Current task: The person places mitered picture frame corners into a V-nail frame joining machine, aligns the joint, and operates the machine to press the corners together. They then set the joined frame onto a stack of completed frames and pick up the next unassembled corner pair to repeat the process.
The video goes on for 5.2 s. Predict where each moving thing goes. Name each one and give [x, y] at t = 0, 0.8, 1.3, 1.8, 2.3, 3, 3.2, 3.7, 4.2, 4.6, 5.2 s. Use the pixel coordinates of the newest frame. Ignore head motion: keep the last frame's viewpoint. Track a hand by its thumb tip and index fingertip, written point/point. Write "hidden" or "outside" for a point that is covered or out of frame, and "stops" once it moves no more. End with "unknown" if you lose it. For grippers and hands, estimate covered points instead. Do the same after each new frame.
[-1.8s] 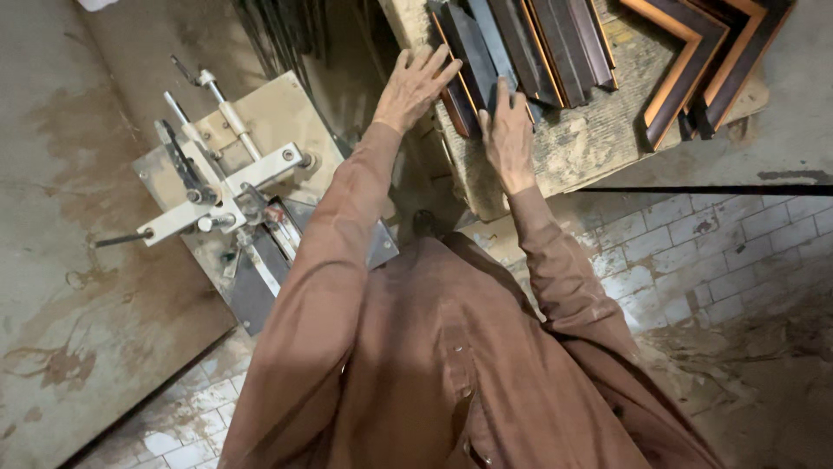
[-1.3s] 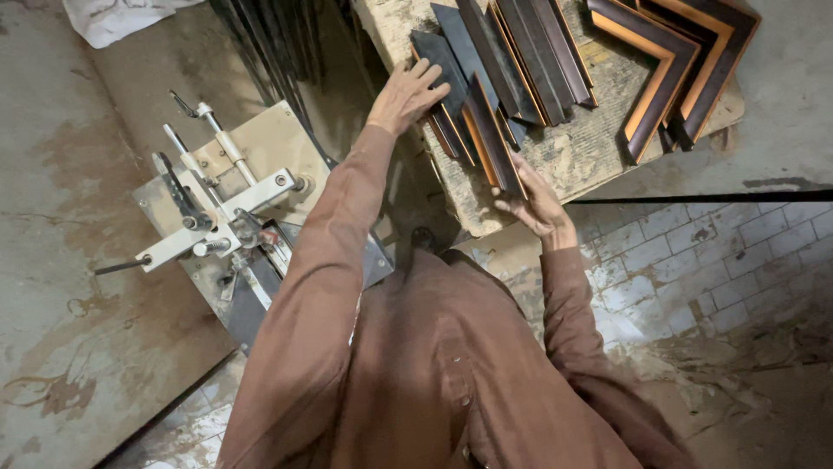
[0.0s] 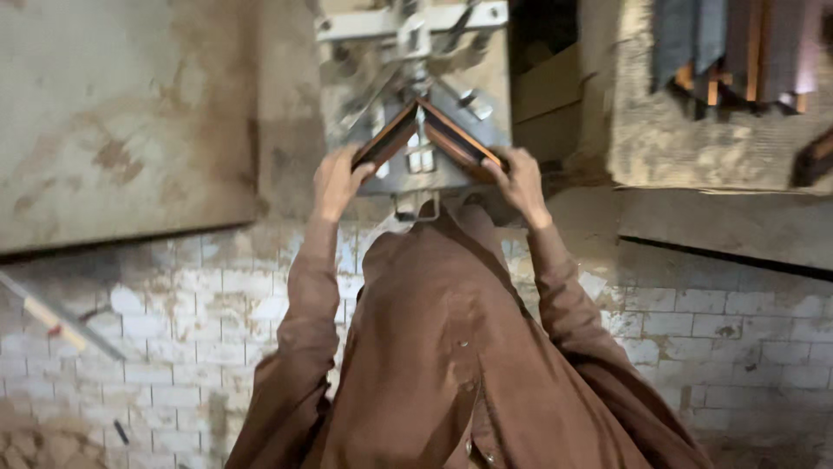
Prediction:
dark and orange mitered molding strip: [462, 139] [448, 102] [448, 87] [427, 105] [439, 116] [442, 125] [442, 121] [441, 121] [441, 121] [439, 118] [442, 108]
dark and orange mitered molding strip: [385, 139] [378, 106] [374, 105] [377, 121] [378, 126] [376, 132] [378, 128] [376, 129] [373, 128] [373, 125] [370, 116]
left hand: [372, 167]/[360, 144] [375, 144]/[372, 108] [383, 104]/[365, 70] [372, 108]/[368, 95] [390, 141]/[370, 109] [388, 145]/[368, 115] [389, 146]/[369, 116] [389, 145]/[368, 116] [390, 145]/[368, 115] [388, 139]/[367, 111] [388, 115]/[364, 83]
right hand: [483, 163]/[489, 147] [448, 124]/[463, 93] [437, 97]/[450, 74] [421, 126]/[452, 83] [427, 132]/[450, 108] [428, 137]/[449, 112] [426, 136]/[448, 112] [427, 137]/[447, 114] [425, 138]/[447, 114] [425, 132]/[443, 109] [417, 111]/[440, 85]

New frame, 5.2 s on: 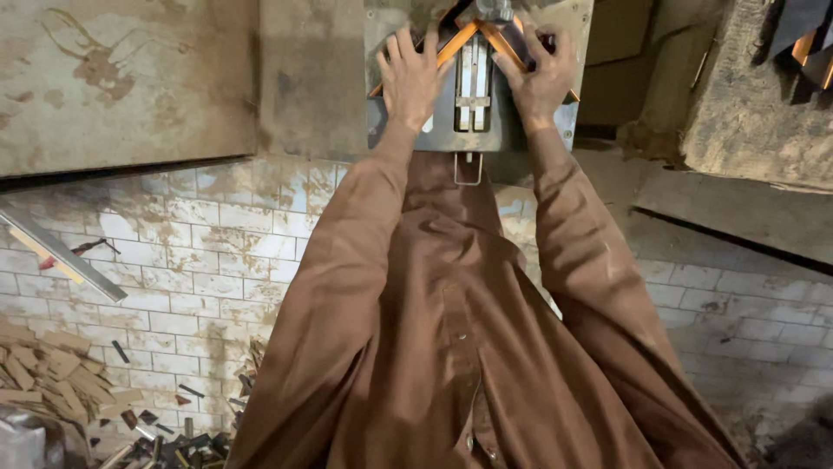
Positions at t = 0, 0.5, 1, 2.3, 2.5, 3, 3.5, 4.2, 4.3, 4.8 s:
dark and orange mitered molding strip: [521, 52] [519, 53] [517, 49] [518, 49] [515, 69] [714, 155] outside outside stops
dark and orange mitered molding strip: [432, 52] [433, 48] [427, 56] [428, 57] [430, 77] [661, 104] outside outside stops
left hand: [453, 53]/[433, 8] [441, 72]/[413, 19] [413, 97]/[387, 81] [411, 95]/[381, 84] [412, 123]/[383, 113] [477, 155]/[471, 135] [547, 118]/[543, 100] outside outside outside
right hand: [491, 52]/[524, 21] [494, 58]/[527, 22] [490, 59]/[526, 30] [487, 56]/[522, 23] [494, 90]/[525, 52] [683, 176]/[726, 160] outside [811, 83]/outside outside outside

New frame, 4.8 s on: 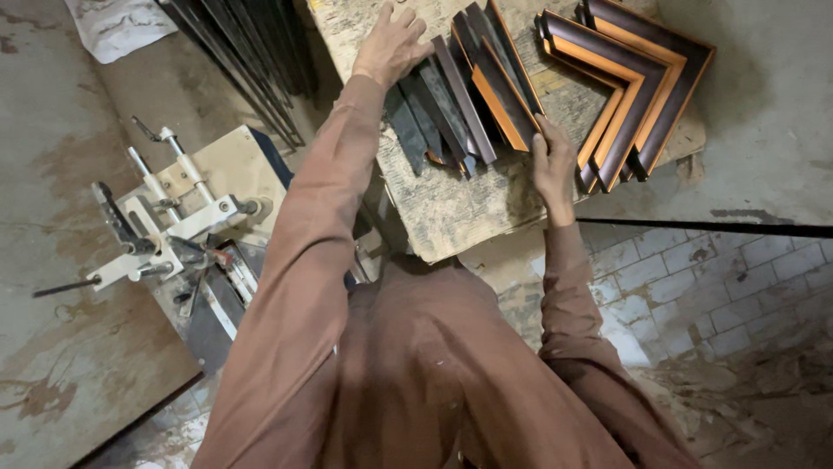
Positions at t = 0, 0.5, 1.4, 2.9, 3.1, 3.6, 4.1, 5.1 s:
dark and orange mitered molding strip: [510, 89] [513, 77] [357, 225] [286, 252] [292, 260] [292, 248] [293, 253] [286, 257]
dark and orange mitered molding strip: [423, 78] [404, 67] [279, 284] [219, 294] [222, 305] [227, 293] stops
left hand: [427, 47]/[432, 48] [348, 102]/[344, 83] [264, 323]/[259, 312] [237, 282]/[205, 274] [245, 300]/[208, 288] [253, 293]/[220, 283] stops
right hand: [540, 134]/[543, 110] [529, 136]/[534, 115] [395, 238]/[391, 229] [261, 269]/[269, 244] [271, 281]/[280, 253] [283, 274]/[289, 249] [287, 275]/[291, 250] [280, 277]/[285, 253]

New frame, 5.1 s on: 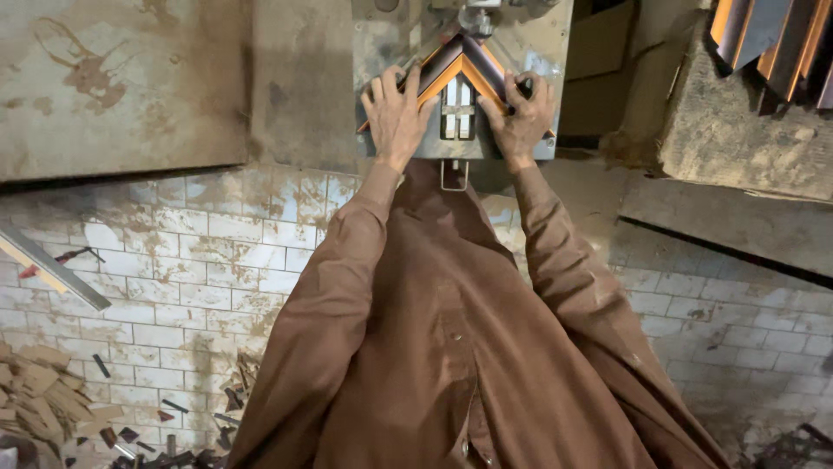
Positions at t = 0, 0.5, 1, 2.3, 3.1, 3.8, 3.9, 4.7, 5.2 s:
dark and orange mitered molding strip: [500, 81] [503, 62] [503, 63] [500, 58] outside outside stops
dark and orange mitered molding strip: [422, 81] [417, 61] [416, 69] [416, 62] outside outside stops
dark and orange mitered molding strip: hidden hidden hidden hidden [725, 5] [725, 5] [725, 5] outside [822, 42]
dark and orange mitered molding strip: hidden hidden hidden hidden outside outside outside outside [716, 5]
left hand: [436, 103]/[416, 65] [442, 65]/[419, 28] [407, 101]/[378, 82] [402, 106]/[371, 84] [471, 146]/[462, 119] [597, 54]/[653, 8] [657, 15]/outside outside [685, 1]/outside
right hand: [477, 100]/[505, 75] [477, 65]/[508, 36] [476, 71]/[508, 42] [473, 67]/[504, 37] outside outside [735, 74]/[798, 50] [709, 32]/[758, 2] [798, 98]/outside

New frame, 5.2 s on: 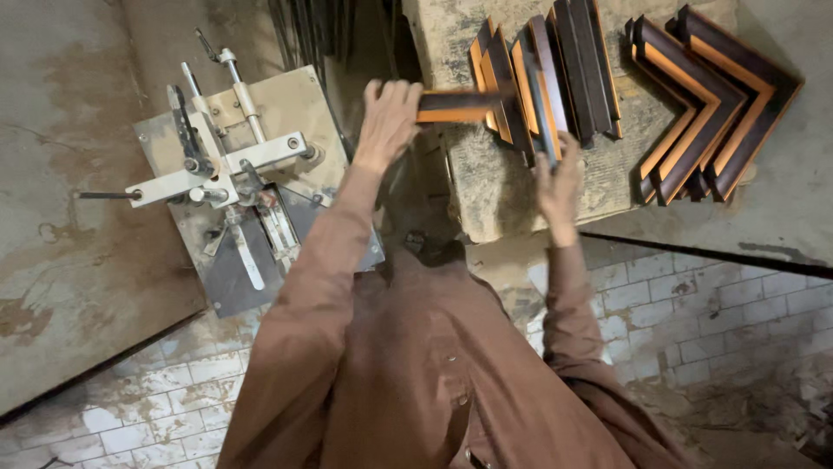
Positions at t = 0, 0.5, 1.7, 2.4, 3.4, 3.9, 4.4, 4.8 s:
dark and orange mitered molding strip: [540, 104] [481, 167] [328, 196] [331, 218] [332, 211] stops
dark and orange mitered molding strip: [449, 107] [428, 164] [253, 221] [261, 245] [268, 235] stops
left hand: [421, 116]/[419, 83] [422, 201]/[394, 172] [261, 248]/[246, 223] [272, 247]/[238, 230] [280, 248]/[247, 229] stops
right hand: [542, 152]/[561, 131] [487, 198]/[486, 199] [325, 218]/[323, 190] [309, 233]/[320, 207] [318, 231]/[330, 208] stops

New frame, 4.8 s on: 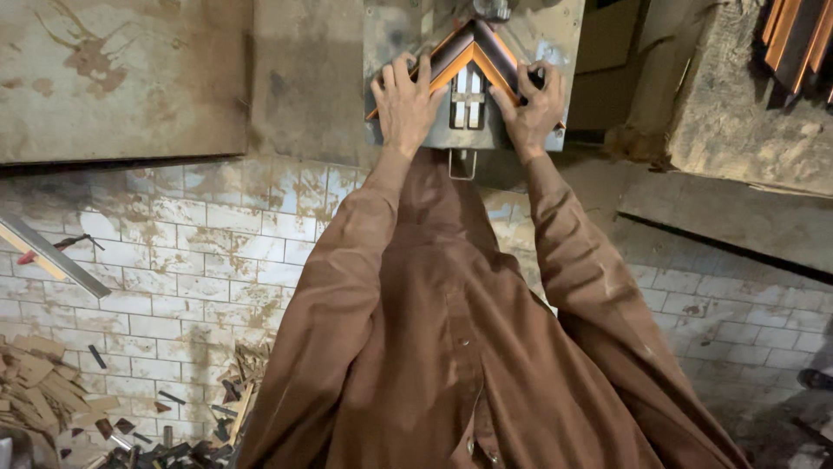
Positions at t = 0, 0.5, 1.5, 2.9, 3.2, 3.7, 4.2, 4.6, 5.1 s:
dark and orange mitered molding strip: [510, 69] [512, 70] [512, 50] [514, 51] [517, 115] outside outside stops
dark and orange mitered molding strip: [431, 68] [433, 66] [428, 50] [425, 53] [437, 107] outside outside outside outside
dark and orange mitered molding strip: hidden hidden hidden hidden hidden [812, 38] [812, 38] [815, 11] [818, 63]
left hand: [445, 88]/[424, 53] [449, 84]/[425, 48] [416, 92]/[386, 79] [410, 94]/[378, 81] [415, 151]/[386, 136] [478, 148]/[469, 125] [513, 110]/[505, 90] [742, 7]/outside outside
right hand: [491, 89]/[519, 62] [487, 84]/[519, 58] [488, 57]/[521, 31] [482, 60]/[518, 19] [493, 125]/[526, 95] outside outside [776, 76]/[826, 55] [817, 109]/[831, 88]

